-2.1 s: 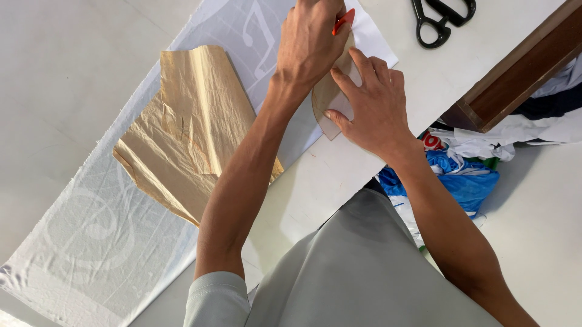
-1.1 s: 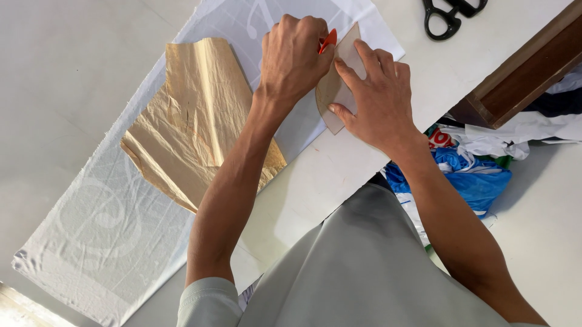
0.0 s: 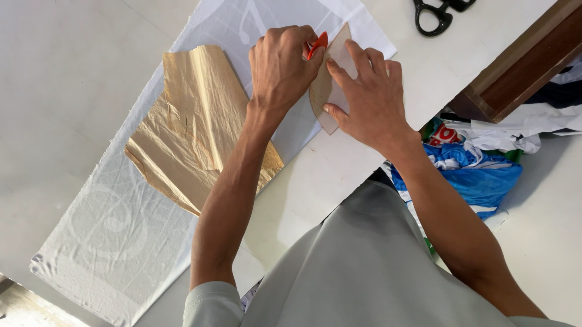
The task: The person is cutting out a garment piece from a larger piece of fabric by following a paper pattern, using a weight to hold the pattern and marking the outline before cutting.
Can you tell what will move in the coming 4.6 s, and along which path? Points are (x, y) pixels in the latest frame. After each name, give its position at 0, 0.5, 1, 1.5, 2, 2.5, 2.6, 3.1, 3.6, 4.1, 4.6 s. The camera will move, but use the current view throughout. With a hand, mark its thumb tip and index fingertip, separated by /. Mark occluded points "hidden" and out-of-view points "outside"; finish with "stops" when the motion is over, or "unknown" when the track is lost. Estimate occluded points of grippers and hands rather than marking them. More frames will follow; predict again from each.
orange tailor's chalk: (317, 45) (314, 50) (303, 73) (302, 96) (307, 110) (333, 145) (322, 138) (305, 107) (305, 104) (310, 114) (332, 159)
left hand: (316, 45)/(310, 55) (315, 47)/(305, 65) (307, 69)/(301, 85) (303, 96)/(292, 118) (309, 114)/(304, 132) (333, 145)/(329, 162) (323, 140)/(325, 158) (308, 110)/(304, 135) (307, 105)/(292, 126) (313, 116)/(312, 137) (334, 160)/(325, 177)

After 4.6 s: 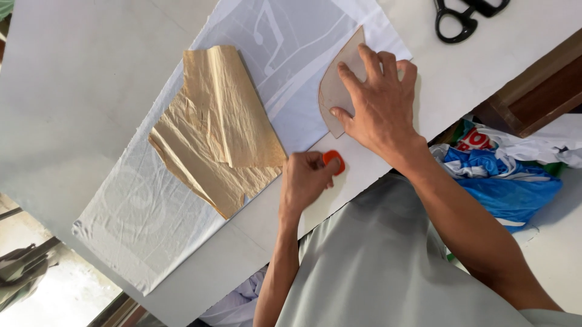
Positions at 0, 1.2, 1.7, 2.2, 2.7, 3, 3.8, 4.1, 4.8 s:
orange tailor's chalk: (334, 163) (342, 178) (522, 19) outside outside outside outside outside hidden
curved cardboard template: (339, 84) (349, 92) outside outside outside outside outside hidden hidden
black tailor's scissors: (462, 14) (462, 14) (462, 14) (462, 14) (462, 14) outside (450, 164) (403, 187) (385, 182)
left hand: (334, 165)/(322, 181) (345, 181)/(335, 193) (554, 16)/(514, 53) (465, 108)/(464, 107) (426, 142)/(421, 138) (425, 146)/(419, 142) (344, 188)/(339, 199) (346, 195)/(328, 202) (341, 191)/(325, 201)
right hand: (336, 111)/(344, 68) (384, 108)/(391, 110) outside outside (451, 14)/outside (447, 34)/outside (471, 209)/(458, 165) (411, 230)/(406, 191) (388, 223)/(387, 186)

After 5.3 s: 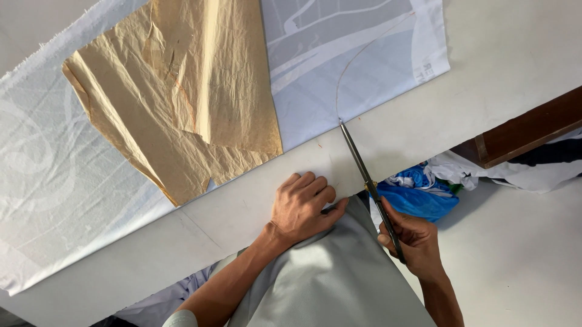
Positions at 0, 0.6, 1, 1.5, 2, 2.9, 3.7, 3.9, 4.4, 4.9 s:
black tailor's scissors: (372, 191) (373, 193) (371, 188) (370, 188) (368, 190) (362, 188) (355, 185) (353, 185) (348, 184) (344, 178)
left hand: (346, 195)/(325, 204) (347, 194)/(326, 202) (346, 194)/(324, 203) (345, 193)/(324, 202) (346, 193)/(324, 202) (343, 196)/(326, 203) (337, 201)/(323, 205) (335, 202)/(322, 207) (329, 208)/(315, 213) (326, 211)/(312, 217)
right hand: (377, 237)/(382, 198) (377, 241)/(383, 202) (375, 237)/(381, 198) (375, 237)/(381, 198) (372, 238)/(379, 199) (360, 235)/(368, 200) (351, 234)/(361, 199) (346, 233)/(358, 198) (341, 234)/(354, 199) (332, 227)/(347, 192)

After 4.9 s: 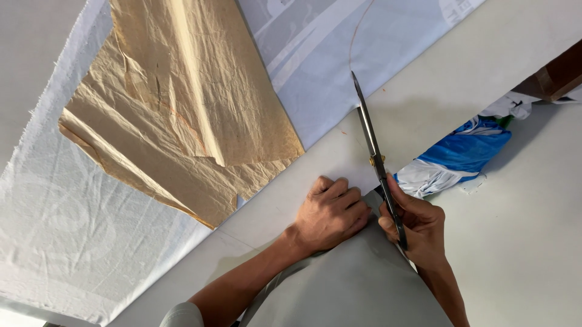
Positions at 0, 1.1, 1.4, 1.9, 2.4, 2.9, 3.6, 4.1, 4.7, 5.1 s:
black tailor's scissors: (378, 163) (369, 152) (364, 155) (443, 201) outside outside outside outside outside outside
left hand: (366, 205)/(352, 213) (364, 233)/(337, 231) (365, 236)/(341, 232) (365, 222)/(339, 228) (388, 178)/(370, 197) (493, 52)/(449, 38) (512, 39)/(453, 21) (510, 42)/(451, 23) (505, 47)/(448, 26) (504, 52)/(447, 29)
right hand: (376, 219)/(386, 178) (366, 211)/(378, 167) (366, 215)/(374, 169) (460, 256)/(458, 212) outside outside outside outside outside outside

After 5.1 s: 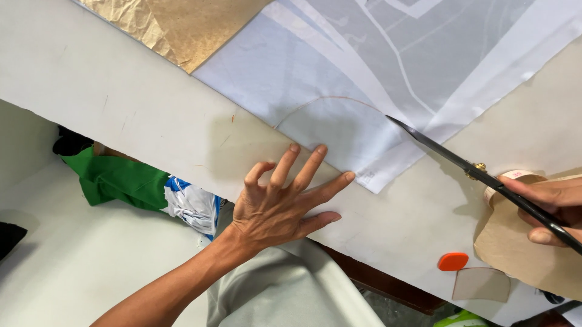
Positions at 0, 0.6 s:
right hand: (529, 237)/(503, 176) (526, 230)/(497, 166)

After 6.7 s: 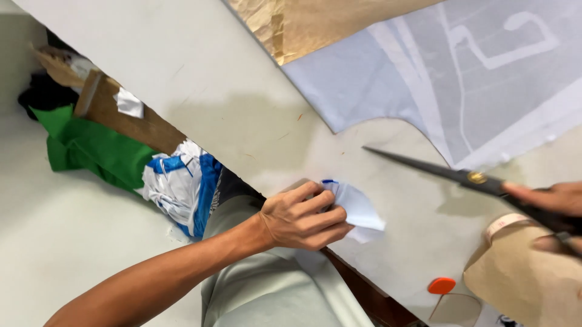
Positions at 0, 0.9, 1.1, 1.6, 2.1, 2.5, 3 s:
black tailor's scissors: (477, 180) (328, 236) (320, 235) (315, 242) (311, 256) (317, 260) (389, 239)
wrinkled brown paper pattern: (309, 23) (309, 23) (309, 23) outside outside outside outside
left hand: (348, 213)/(337, 221) outside outside (328, 37)/(330, 57) (445, 125)/(442, 127) (471, 142)/(509, 119) (477, 155)/(536, 111)
right hand: (535, 243)/(509, 186) (303, 287)/(332, 251) (293, 286)/(322, 250) (293, 291)/(320, 254) (294, 307)/(314, 268) (288, 310)/(320, 276) (345, 282)/(388, 257)

